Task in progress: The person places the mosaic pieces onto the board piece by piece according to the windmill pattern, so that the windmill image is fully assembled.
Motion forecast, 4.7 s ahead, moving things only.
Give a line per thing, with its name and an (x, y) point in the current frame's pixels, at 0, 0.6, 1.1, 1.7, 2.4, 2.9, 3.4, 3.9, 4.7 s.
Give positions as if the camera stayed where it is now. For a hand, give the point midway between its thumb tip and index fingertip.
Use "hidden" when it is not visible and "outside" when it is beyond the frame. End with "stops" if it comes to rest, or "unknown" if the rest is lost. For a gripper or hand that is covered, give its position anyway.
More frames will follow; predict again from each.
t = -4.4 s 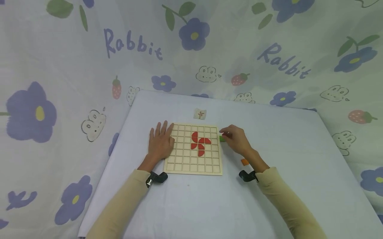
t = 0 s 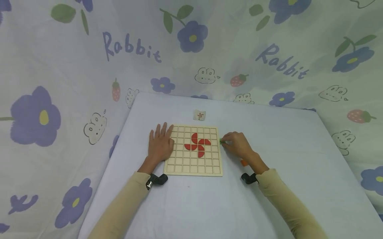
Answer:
green square mosaic piece: (222, 141) (218, 143) (192, 155) stops
orange square mosaic piece: (244, 163) (244, 163) (244, 163) (244, 163) (244, 163) (245, 162) (246, 161) (230, 157) hidden
right hand: (219, 144) (213, 147) (189, 158) (187, 156) (206, 157) (235, 165) (241, 164) (225, 160) (188, 167)

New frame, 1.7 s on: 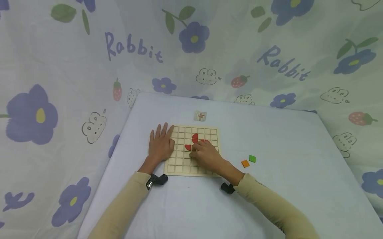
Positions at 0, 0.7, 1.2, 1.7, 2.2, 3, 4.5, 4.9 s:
orange square mosaic piece: (245, 163) (245, 163) (246, 163) (246, 162) (230, 158) hidden (195, 162) (195, 162)
right hand: (187, 157) (207, 158) (235, 166) (242, 165) (226, 161) (188, 167) (240, 162) (247, 162)

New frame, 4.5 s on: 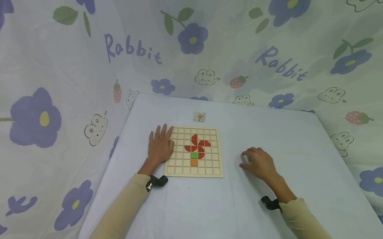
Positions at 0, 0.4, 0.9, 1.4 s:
green square mosaic piece: (250, 159) (252, 159) (226, 160) (197, 170)
right hand: (240, 162) (247, 161) (222, 163) (193, 175)

